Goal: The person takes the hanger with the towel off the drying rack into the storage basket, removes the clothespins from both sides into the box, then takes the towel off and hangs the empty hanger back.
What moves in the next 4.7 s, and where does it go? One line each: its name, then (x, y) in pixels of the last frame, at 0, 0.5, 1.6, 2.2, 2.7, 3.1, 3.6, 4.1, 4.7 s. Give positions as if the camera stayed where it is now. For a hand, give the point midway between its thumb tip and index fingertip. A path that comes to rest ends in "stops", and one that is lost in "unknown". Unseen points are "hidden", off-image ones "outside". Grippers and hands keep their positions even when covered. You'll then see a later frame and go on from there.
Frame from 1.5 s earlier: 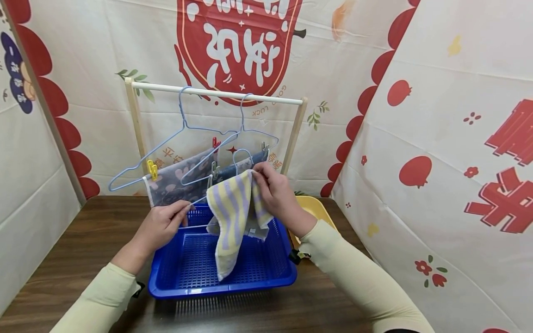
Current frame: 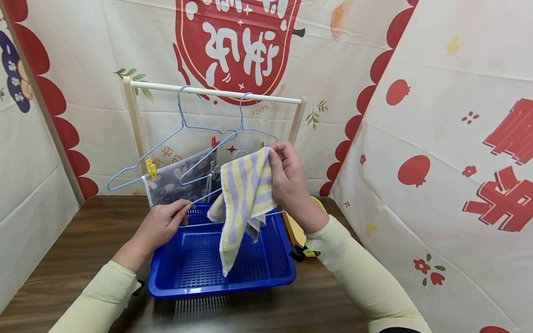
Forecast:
yellow and lilac striped towel: (243, 198) (239, 217) (228, 246) stops
light blue wire hanger: (236, 157) (236, 172) (237, 190) stops
right hand: (276, 153) (263, 174) (242, 229) (250, 248) (253, 237) (272, 221) (280, 222) stops

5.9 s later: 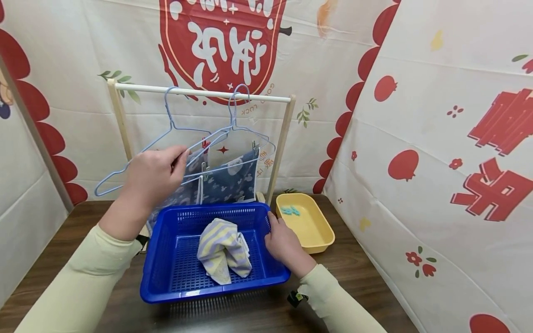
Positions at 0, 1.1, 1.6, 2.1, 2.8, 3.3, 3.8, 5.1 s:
light blue wire hanger: (232, 142) (261, 127) (268, 143) stops
light blue wire hanger: (231, 137) (231, 137) (231, 137) (231, 137) (231, 137) (231, 141) (229, 133) (188, 127)
dark blue patterned towel: (230, 181) (230, 181) (230, 181) (230, 181) (230, 181) (236, 179) (238, 174) (210, 176)
gray clothespin: (254, 146) (254, 146) (254, 146) (254, 146) (254, 146) (254, 145) (257, 139) (239, 137)
gray clothespin: (204, 168) (204, 168) (204, 168) (204, 168) (204, 168) (204, 170) (204, 165) (161, 171)
left hand: (196, 155) (238, 140) (247, 160) (247, 155) (204, 160) (199, 166) (196, 159) (143, 155)

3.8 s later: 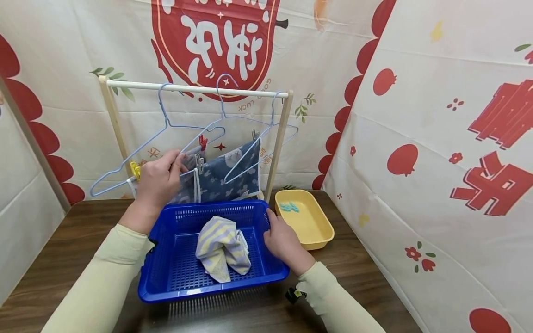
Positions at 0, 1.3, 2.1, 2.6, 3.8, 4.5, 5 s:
light blue wire hanger: (225, 130) (182, 125) (176, 139) (195, 163) (213, 188) stops
dark blue patterned towel: (229, 174) (198, 176) (187, 201) (192, 215) (208, 239) stops
gray clothespin: (254, 136) (235, 134) (243, 157) (251, 185) (258, 209) stops
gray clothespin: (200, 163) (156, 170) (136, 183) (146, 194) (172, 215) stops
left hand: (192, 157) (137, 154) (114, 165) (131, 178) (164, 200) stops

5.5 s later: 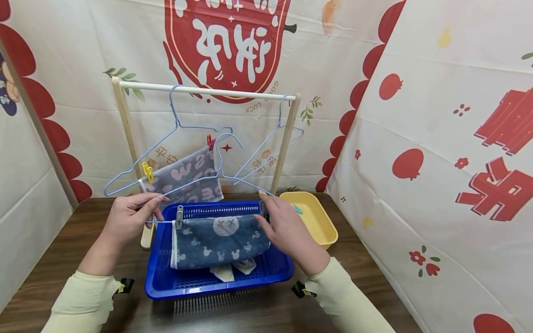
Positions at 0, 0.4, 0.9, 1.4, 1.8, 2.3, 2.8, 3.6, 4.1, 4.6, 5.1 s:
gray clothespin: (264, 211) (263, 208) (263, 215) (265, 215) (266, 214) (292, 191) (301, 195) hidden hidden (305, 212) (305, 212)
right hand: (266, 206) (267, 204) (269, 207) (271, 209) (274, 205) (304, 182) (306, 188) (314, 207) (315, 208) (314, 188) (269, 179)

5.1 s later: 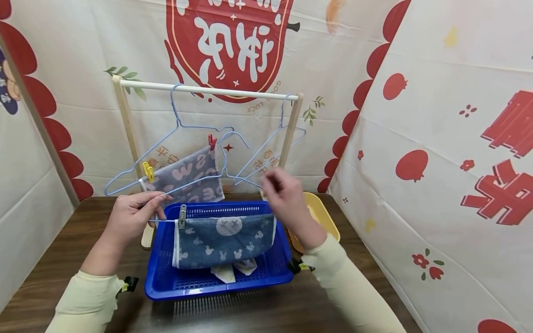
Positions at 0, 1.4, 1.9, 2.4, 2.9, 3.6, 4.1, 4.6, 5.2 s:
dark blue patterned towel: (224, 240) (214, 247) (213, 247) (214, 246) (216, 242) (222, 238) stops
gray clothespin: (182, 216) (184, 220) (183, 218) (184, 212) (198, 209) (300, 179) (298, 192) hidden hidden
right hand: (270, 180) (192, 211) (192, 209) (195, 202) (210, 199) (312, 171) (304, 193) (303, 211) (304, 215)

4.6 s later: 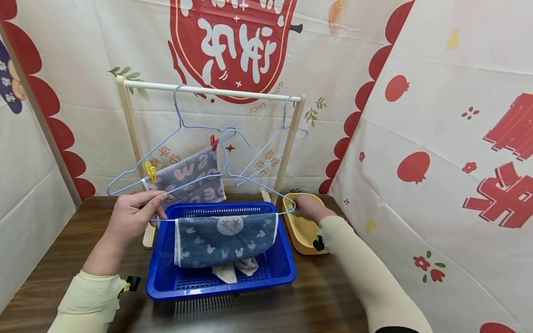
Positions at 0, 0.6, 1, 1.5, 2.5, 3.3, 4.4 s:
dark blue patterned towel: (226, 240) (225, 239) (225, 239) (224, 238) (223, 240) (222, 240) (218, 230)
right hand: (304, 212) (305, 216) (304, 217) (308, 178) (238, 220) (236, 222) (239, 210)

